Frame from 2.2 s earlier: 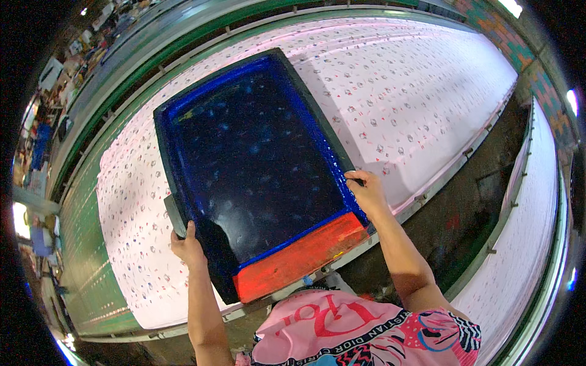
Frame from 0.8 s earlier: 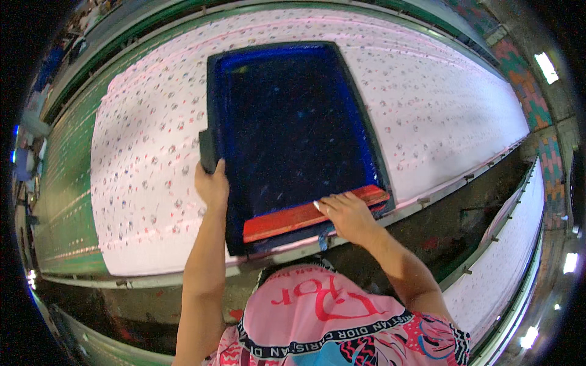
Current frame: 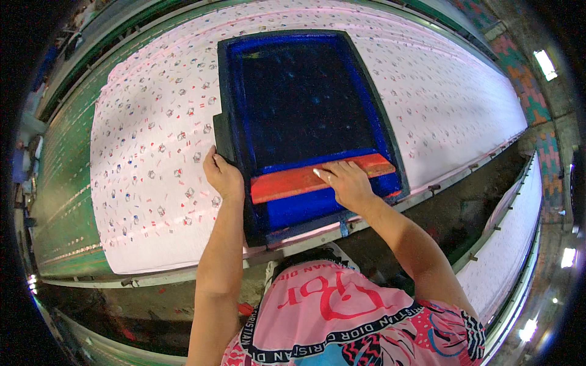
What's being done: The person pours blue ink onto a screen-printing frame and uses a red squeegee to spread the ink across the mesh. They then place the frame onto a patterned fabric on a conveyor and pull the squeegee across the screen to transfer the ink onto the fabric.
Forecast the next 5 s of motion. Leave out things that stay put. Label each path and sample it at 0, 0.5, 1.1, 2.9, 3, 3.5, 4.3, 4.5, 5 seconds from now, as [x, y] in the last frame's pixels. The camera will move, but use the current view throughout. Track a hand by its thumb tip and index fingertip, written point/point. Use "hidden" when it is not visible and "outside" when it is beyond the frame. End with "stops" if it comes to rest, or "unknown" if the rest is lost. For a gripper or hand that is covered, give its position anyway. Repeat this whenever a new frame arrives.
screen-printing frame with blue-inked mesh: [304, 124] [301, 120] [300, 113] [306, 126] [296, 120] [308, 116] [328, 102] [363, 90] [424, 94]
red squeegee: [322, 178] [295, 80] [288, 41] [339, 209] [342, 206] [330, 210] [350, 200] [384, 183] [440, 163]
left hand: [215, 154]/[212, 147] [214, 163]/[211, 154] [212, 171]/[209, 161] [227, 146]/[211, 153] [222, 145]/[208, 152] [216, 152]/[206, 158] [222, 142]/[217, 145] [257, 121]/[251, 124] [370, 106]/[364, 105]
right hand: [334, 181]/[318, 168] [303, 84]/[290, 76] [297, 41]/[283, 36] [334, 231]/[330, 207] [350, 220]/[344, 197] [382, 160]/[383, 142] [401, 142]/[399, 131] [426, 128]/[424, 120] [458, 125]/[455, 120]

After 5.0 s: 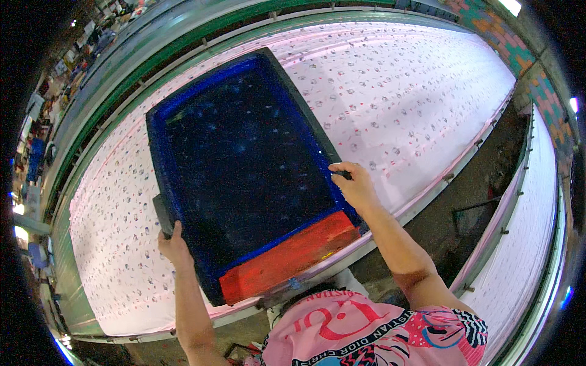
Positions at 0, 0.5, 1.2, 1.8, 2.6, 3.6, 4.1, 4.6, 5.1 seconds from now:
screen-printing frame with blue-inked mesh: [245, 167] [303, 145] [314, 143] [314, 150] [315, 153] [303, 141] [305, 145] [312, 151] [316, 152]
red squeegee: [291, 259] [353, 231] [363, 224] [362, 221] [352, 213] [276, 80] [280, 82] [317, 140] [352, 200]
left hand: [177, 223]/[174, 223] [238, 201]/[231, 204] [250, 197]/[242, 200] [234, 168]/[230, 164] [234, 168]/[226, 163] [231, 181]/[220, 174] [230, 181]/[220, 173] [229, 175]/[219, 167] [233, 171]/[220, 173]
right hand: [333, 178]/[331, 168] [389, 159]/[386, 153] [391, 170]/[390, 154] [383, 223]/[367, 214] [360, 213]/[342, 206] [279, 82]/[266, 80] [282, 83]/[276, 83] [320, 142]/[310, 141] [355, 202]/[343, 200]

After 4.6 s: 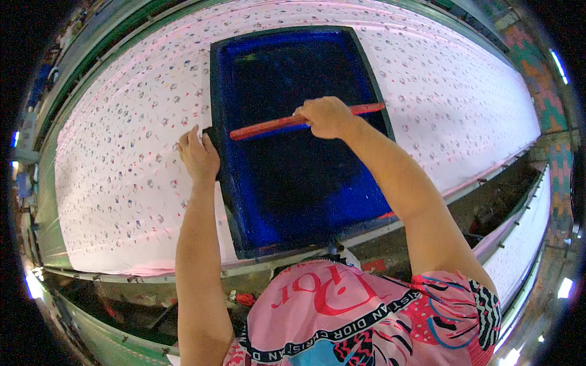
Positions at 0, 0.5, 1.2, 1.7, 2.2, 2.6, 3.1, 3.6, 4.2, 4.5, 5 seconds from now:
screen-printing frame with blue-inked mesh: [300, 130] [306, 131] [294, 122] [307, 124] [309, 122] [357, 105] [439, 102] [461, 107] [462, 110] [451, 112] [458, 112]
red squeegee: [309, 120] [325, 197] [334, 226] [321, 223] [328, 225] [372, 208] [448, 178] [472, 172] [476, 171] [473, 171] [475, 164]
left hand: [206, 135]/[197, 125] [211, 131]/[199, 129] [211, 157]/[197, 160] [210, 163]/[199, 165] [211, 167]/[204, 167] [243, 141]/[236, 139] [379, 115]/[369, 110] [427, 119]/[417, 117] [427, 123]/[417, 120] [427, 124]/[416, 121] [427, 117]/[413, 112]
right hand: [311, 124]/[302, 119] [328, 200]/[316, 193] [342, 236]/[339, 216] [384, 171]/[385, 153] [389, 168]/[387, 155] [428, 147]/[426, 138] [472, 136]/[471, 131] [485, 137]/[483, 133] [488, 155]/[489, 143] [482, 180]/[478, 171] [479, 169]/[472, 160]

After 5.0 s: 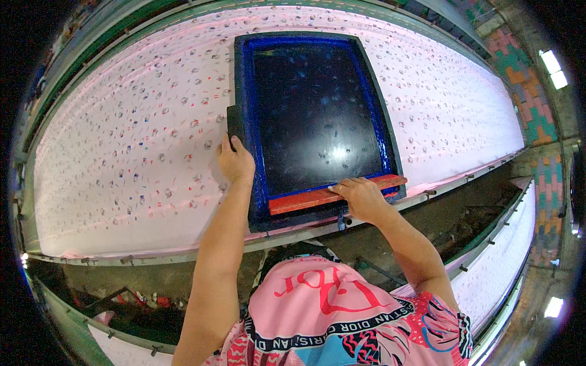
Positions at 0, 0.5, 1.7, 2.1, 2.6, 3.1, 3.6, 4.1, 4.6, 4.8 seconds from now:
screen-printing frame with blue-inked mesh: [313, 119] [310, 119] [304, 110] [308, 116] [312, 122] [316, 122] [302, 118] [314, 118] [321, 112] [341, 109]
red squeegee: [337, 194] [325, 175] [305, 45] [309, 66] [331, 152] [338, 197] [345, 204] [331, 209] [337, 206] [355, 202]
left hand: [237, 136]/[225, 134] [236, 137]/[226, 133] [230, 150]/[222, 147] [228, 147]/[220, 145] [241, 136]/[223, 135] [245, 135]/[227, 136] [231, 137]/[213, 142] [225, 144]/[215, 150] [225, 142]/[217, 145] [240, 132]/[231, 133]
right hand: [347, 202]/[332, 188] [332, 178]/[316, 164] [307, 45]/[299, 41] [312, 68]/[305, 66] [336, 155]/[327, 149] [332, 206]/[331, 190] [363, 200]/[362, 182] [379, 164]/[381, 148] [391, 159]/[388, 147] [406, 148]/[404, 138]

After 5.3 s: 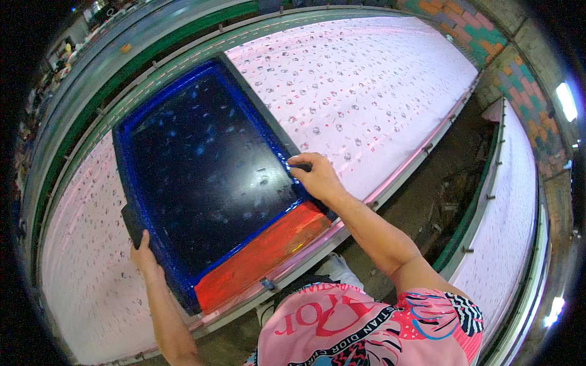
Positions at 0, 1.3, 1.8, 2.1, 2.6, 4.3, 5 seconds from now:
screen-printing frame with blue-inked mesh: [211, 176] [303, 132] [300, 137] stops
red squeegee: [265, 257] [357, 198] [356, 188] [356, 184] [351, 188] [285, 104] [347, 182]
left hand: [145, 231]/[143, 231] [245, 183]/[238, 189] [220, 161]/[217, 165] [225, 157]/[222, 159] [228, 158]/[220, 160] [224, 171]/[213, 165] [232, 162]/[219, 169]
right hand: [292, 172]/[291, 162] [377, 155]/[371, 139] [371, 188]/[357, 182] [365, 188]/[348, 183] [358, 189]/[341, 183] [289, 105]/[279, 106] [351, 186]/[338, 182]

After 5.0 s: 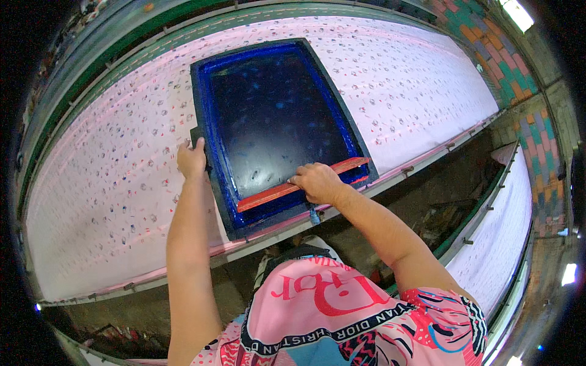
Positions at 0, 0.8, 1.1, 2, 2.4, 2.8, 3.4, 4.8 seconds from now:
screen-printing frame with blue-inked mesh: [273, 128] [281, 120] [279, 123] [295, 108] [359, 88] [401, 85] [416, 88] [415, 94]
red squeegee: [304, 183] [305, 201] [303, 204] [323, 192] [383, 157] [426, 144] [441, 140] [441, 138]
left hand: [201, 138]/[190, 142] [198, 159]/[187, 161] [197, 161]/[188, 163] [205, 149]/[200, 150] [278, 106]/[268, 106] [358, 99]/[350, 97] [386, 100]/[380, 98] [388, 97]/[376, 97]
right hand: [307, 188]/[294, 181] [353, 166]/[352, 148] [355, 154]/[354, 139] [367, 133]/[365, 125] [412, 108]/[410, 103] [437, 110]/[435, 108] [448, 113]/[446, 111] [447, 139]/[439, 133]

